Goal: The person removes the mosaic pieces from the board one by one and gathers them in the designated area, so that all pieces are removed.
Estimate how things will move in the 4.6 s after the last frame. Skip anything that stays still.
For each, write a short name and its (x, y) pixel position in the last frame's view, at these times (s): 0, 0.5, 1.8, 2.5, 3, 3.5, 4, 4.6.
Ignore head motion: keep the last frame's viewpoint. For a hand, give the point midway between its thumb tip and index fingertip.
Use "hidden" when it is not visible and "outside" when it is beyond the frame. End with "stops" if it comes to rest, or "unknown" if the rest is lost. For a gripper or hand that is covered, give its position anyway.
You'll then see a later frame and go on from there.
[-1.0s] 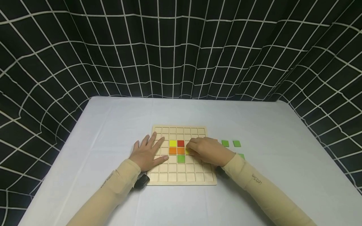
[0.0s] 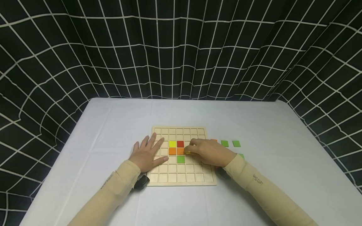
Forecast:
yellow square tile: (189, 153) (191, 151) (243, 141) (247, 141) stops
right hand: (192, 155) (193, 153) (249, 143) (251, 144) (248, 136) (217, 147) (192, 160) (188, 159)

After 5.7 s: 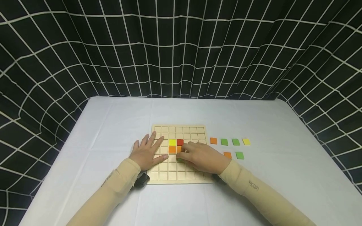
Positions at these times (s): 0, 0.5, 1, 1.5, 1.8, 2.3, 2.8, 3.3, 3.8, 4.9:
green square tile: (180, 158) (184, 156) (224, 151) (250, 153) (252, 155) stops
red square tile: (180, 143) (180, 143) (180, 143) (180, 143) (180, 143) (180, 143) (180, 143) (180, 142) (180, 142) (189, 143)
right hand: (184, 159) (189, 159) (227, 154) (255, 156) (257, 158) (250, 154) (213, 150) (184, 144) (182, 143) (194, 146)

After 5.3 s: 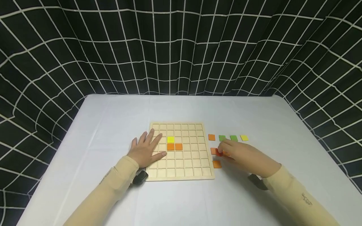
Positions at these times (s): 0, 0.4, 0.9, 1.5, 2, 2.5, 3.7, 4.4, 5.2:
red square tile: (219, 152) (227, 162) stops
orange square tile: (179, 147) (179, 147) (179, 147) (179, 147) (179, 147) (178, 148) (201, 147) (239, 165) (241, 165)
right hand: (224, 158) (234, 166) (232, 169) (226, 156) (195, 154) (182, 146) (204, 152) (243, 169) (243, 155)

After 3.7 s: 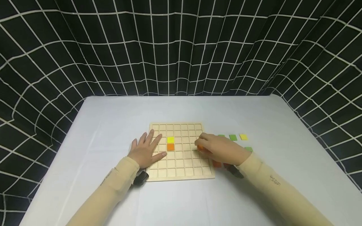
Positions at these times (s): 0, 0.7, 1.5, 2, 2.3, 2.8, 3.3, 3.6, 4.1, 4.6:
orange square tile: (200, 147) (238, 163) stops
yellow square tile: (170, 140) (170, 140) (170, 140) (170, 140) (170, 140) (169, 139) (170, 140) (171, 140) (188, 147) (230, 146)
right hand: (203, 152) (242, 167) (242, 153) (212, 144) (188, 141) (172, 141) (173, 143) (173, 143) (190, 150) (232, 148)

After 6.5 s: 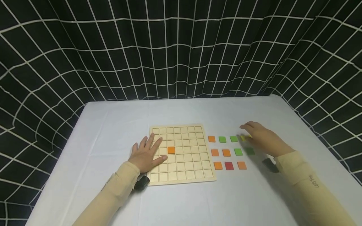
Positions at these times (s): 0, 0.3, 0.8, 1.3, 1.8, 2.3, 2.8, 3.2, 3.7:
orange square tile: (171, 150) (171, 150) (171, 150) (170, 150) (171, 151) (177, 150) (207, 146) (232, 143) (259, 147)
right hand: (246, 135) (223, 141) (183, 149) (175, 151) (174, 153) (180, 151) (211, 147) (236, 147) (262, 149)

